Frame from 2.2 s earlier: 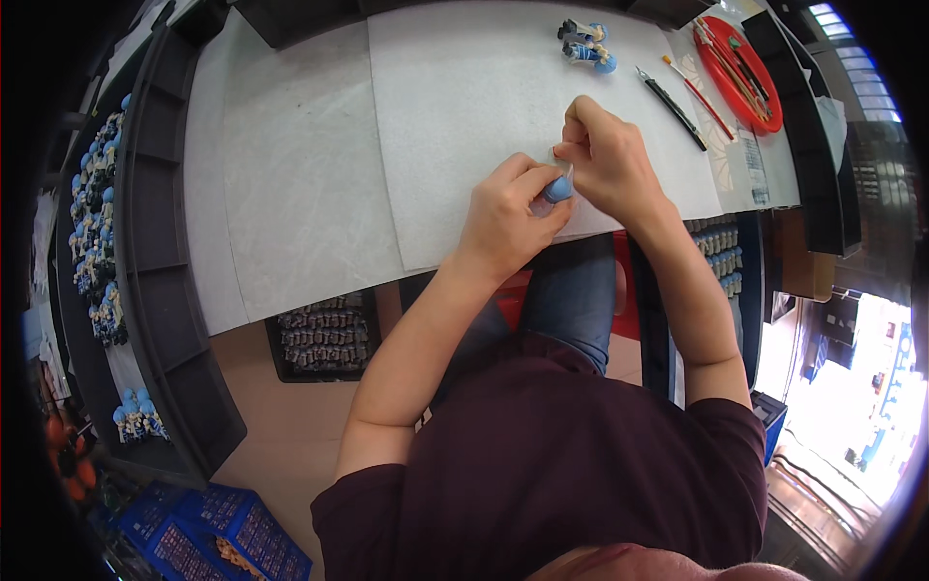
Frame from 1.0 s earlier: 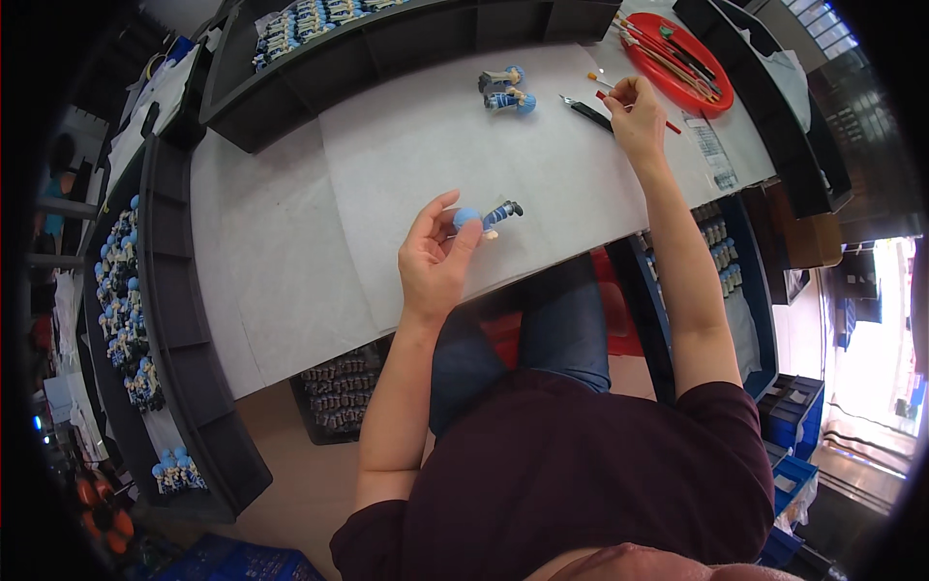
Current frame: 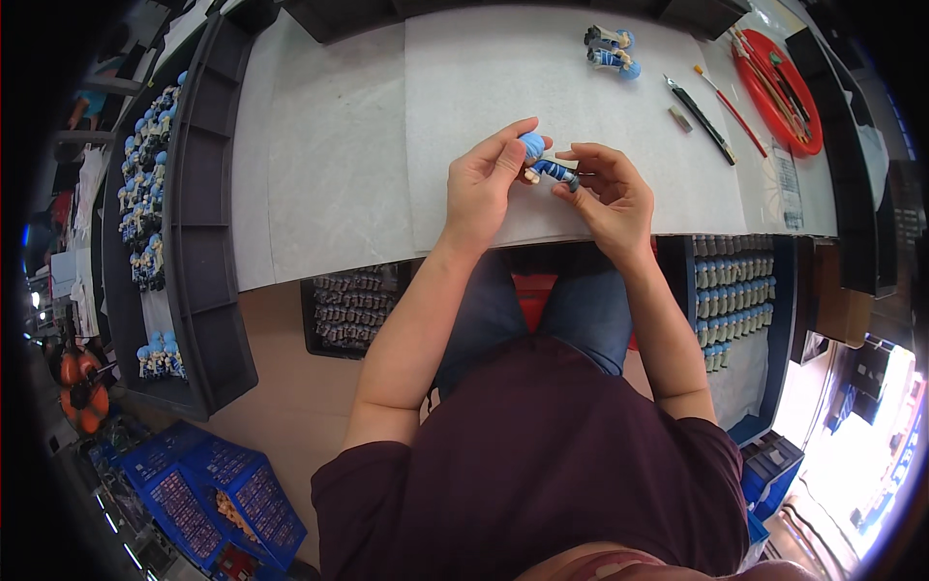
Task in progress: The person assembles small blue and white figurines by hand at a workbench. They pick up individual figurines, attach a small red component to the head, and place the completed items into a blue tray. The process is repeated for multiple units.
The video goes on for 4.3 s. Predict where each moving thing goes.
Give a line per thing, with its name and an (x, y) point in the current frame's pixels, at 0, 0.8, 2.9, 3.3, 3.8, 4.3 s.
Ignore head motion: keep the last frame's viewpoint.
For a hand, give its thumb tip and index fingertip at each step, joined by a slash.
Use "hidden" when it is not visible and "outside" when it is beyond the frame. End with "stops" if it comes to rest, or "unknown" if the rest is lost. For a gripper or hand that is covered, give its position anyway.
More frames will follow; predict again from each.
blue-haired figurine: (547, 164) (551, 165) (760, 348) (725, 348) hidden hidden
left hand: (518, 138)/(535, 124) (519, 140)/(537, 125) (491, 125)/(500, 127) (491, 125)/(498, 128) (521, 147)/(530, 149) (560, 156)/(564, 157)
right hand: (560, 186)/(571, 148) (563, 184)/(577, 148) (759, 344)/(761, 347) (726, 349)/(729, 352) (780, 311)/(791, 312) (582, 56)/(603, 11)

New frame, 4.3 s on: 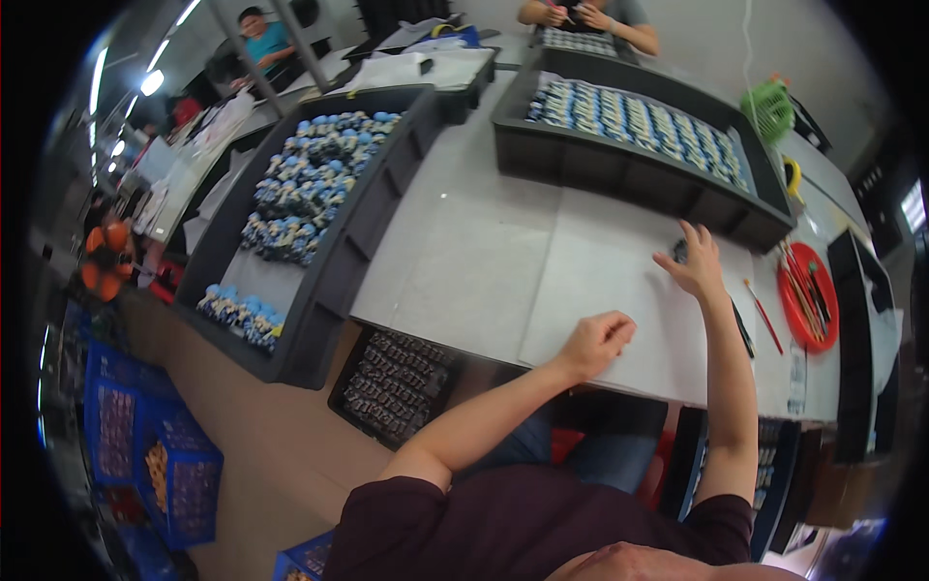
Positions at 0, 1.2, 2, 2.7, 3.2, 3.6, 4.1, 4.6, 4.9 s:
blue-haired figurine: hidden (620, 341) (613, 321) (617, 324) (617, 326) (617, 323) (620, 316) (617, 309) (699, 357)
left hand: (631, 329)/(632, 331) (620, 314)/(631, 308) (600, 296)/(615, 294) (606, 299)/(616, 296) (601, 301)/(615, 295) (601, 301)/(614, 291) (609, 310)/(613, 285) (602, 305)/(611, 283) (595, 291)/(602, 275)
right hand: (664, 258)/(688, 224) (604, 361)/(632, 318) (614, 346)/(626, 320) (616, 348)/(628, 321) (622, 344)/(633, 320) (626, 340)/(636, 317) (620, 342)/(648, 308) (626, 329)/(640, 306) (697, 379)/(712, 370)

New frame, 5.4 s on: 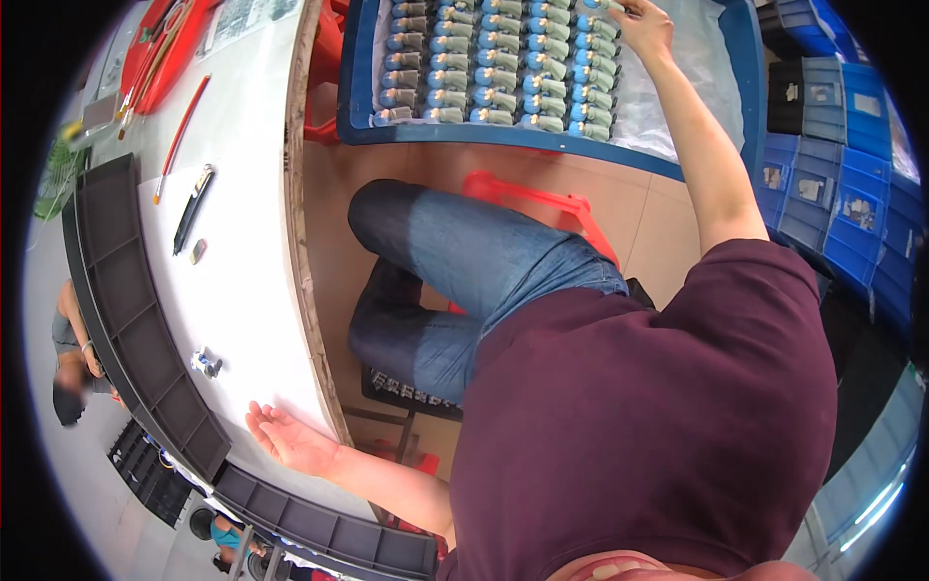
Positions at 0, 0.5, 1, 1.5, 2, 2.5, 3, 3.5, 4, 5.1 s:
blue-haired figurine: (206, 362) (206, 362) (206, 362) (204, 357) (263, 424) (265, 423) (265, 421) (260, 419) (259, 412) (259, 411)
left hand: (260, 426)/(249, 411) (270, 413)/(259, 402) (273, 385)/(261, 376) (267, 387)/(255, 376) (254, 431)/(245, 400) (256, 432)/(242, 410) (258, 426)/(243, 403) (257, 427)/(245, 402) (263, 422)/(244, 408) (265, 418)/(243, 408)
right hand: (614, 4)/outside outside (285, 229)/(258, 234) (220, 350)/(194, 341) (281, 401)/(254, 413) (275, 408)/(254, 396) (281, 414)/(254, 396) (275, 406)/(247, 391) (277, 398)/(244, 383) (276, 398)/(246, 382)

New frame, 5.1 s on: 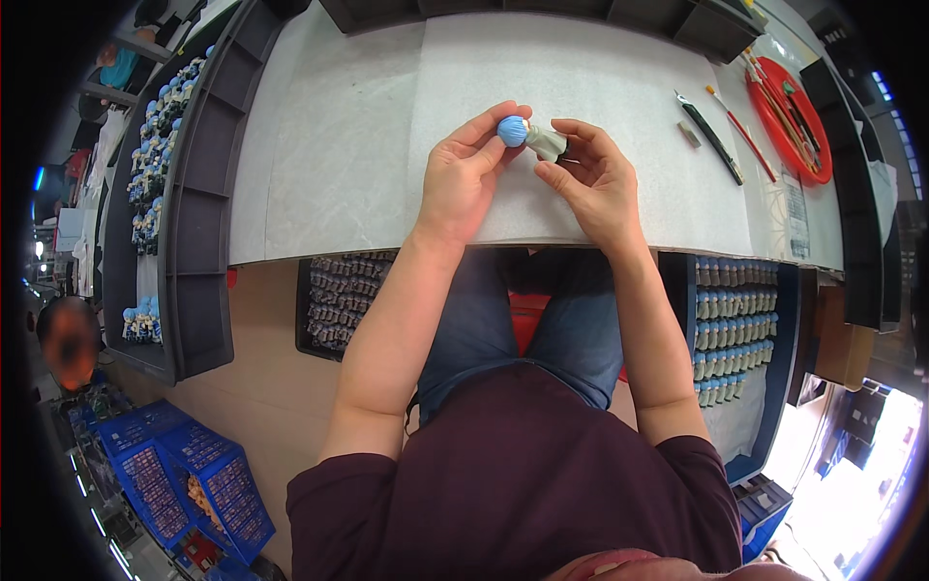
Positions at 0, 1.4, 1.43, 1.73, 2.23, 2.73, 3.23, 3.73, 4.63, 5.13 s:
blue-haired figurine: (533, 138) (741, 386) (741, 386) hidden hidden hidden hidden hidden hidden hidden
left hand: (502, 134)/(514, 104) (467, 120)/(475, 108) unknown
right hand: (540, 165)/(553, 125) (740, 388)/(745, 388) (740, 388)/(746, 388) (741, 377)/(745, 381) (733, 287)/(746, 274) (612, 158)/(620, 125) (609, 158)/(619, 125) (608, 161)/(619, 130) (674, 127)/(678, 97) (325, 387)/(281, 374)

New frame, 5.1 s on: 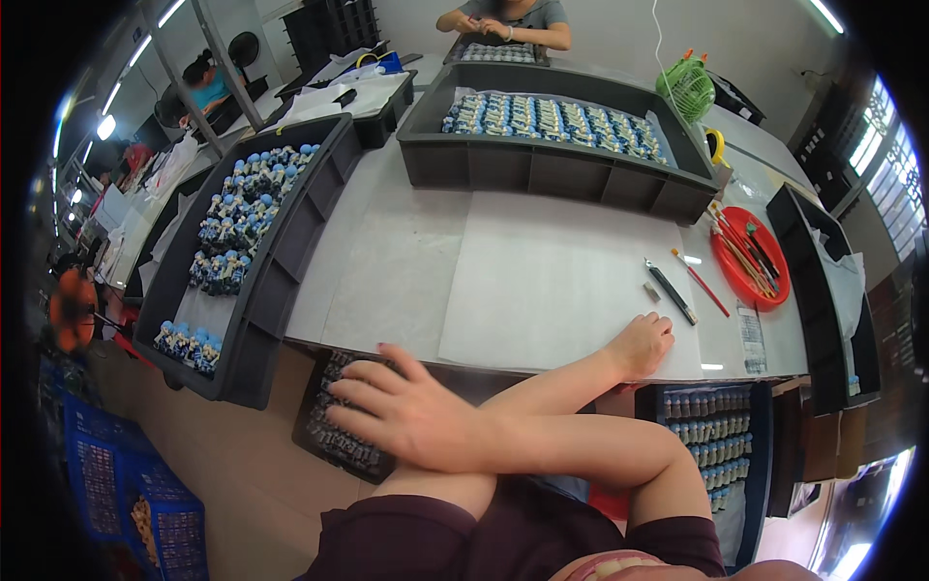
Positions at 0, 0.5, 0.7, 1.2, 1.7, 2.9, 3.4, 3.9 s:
bunch of blue-haired figurines: hidden hidden hidden hidden hidden (617, 185) (629, 199) (628, 203)
left hand: (666, 352)/(668, 348) (662, 351)/(662, 348) (668, 351)/(665, 347) (672, 357)/(666, 352) (665, 352)/(667, 346) (633, 195)/(636, 169) (636, 210)/(644, 172) (637, 212)/(643, 172)
right hand: (378, 428)/(351, 409) (372, 416)/(348, 394) (448, 392)/(423, 370) (386, 417)/(356, 399) (583, 298)/(567, 275) (669, 220)/(644, 173) (665, 224)/(649, 178) (666, 218)/(652, 181)

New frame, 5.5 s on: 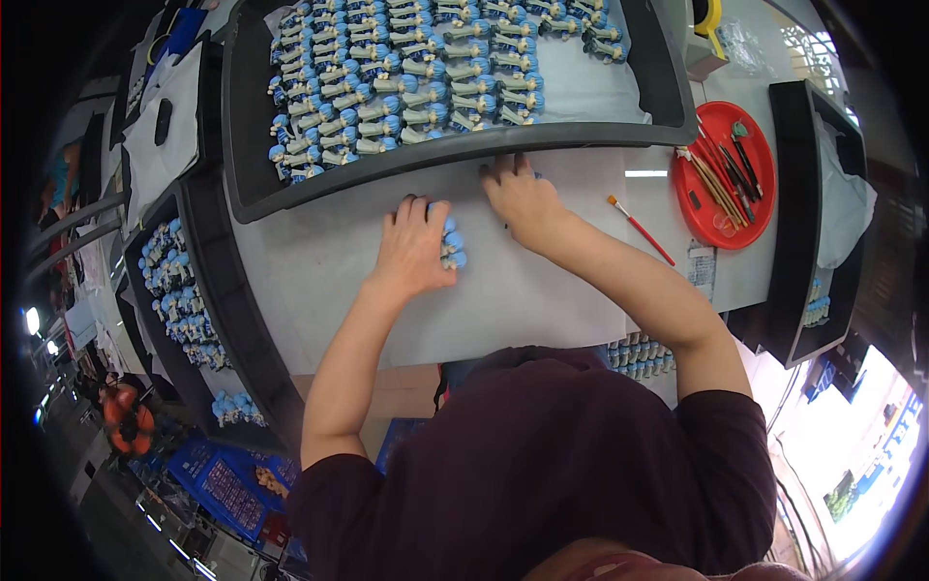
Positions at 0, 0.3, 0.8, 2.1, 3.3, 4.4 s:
bunch of blue-haired figurines: (440, 244) (465, 225) (461, 217) stops
bunch of blue-haired figurines: (517, 90) (517, 90) (524, 94) (595, 63) (510, 245) (517, 257)
bunch of blue-haired figurines: (472, 99) (472, 99) (476, 102) (480, 85) (468, 276) (468, 285)
left hand: (443, 266)/(444, 213) (476, 250)/(478, 189) (475, 117)/(493, 55) (479, 121)/(493, 71) (473, 285)/(480, 267) (559, 50)/outside
right hand: (510, 210)/(496, 180) (538, 98)/(519, 57) (533, 117)/(496, 58) (599, 92)/(593, 46) (522, 290)/(494, 264) (606, 69)/(571, 0)

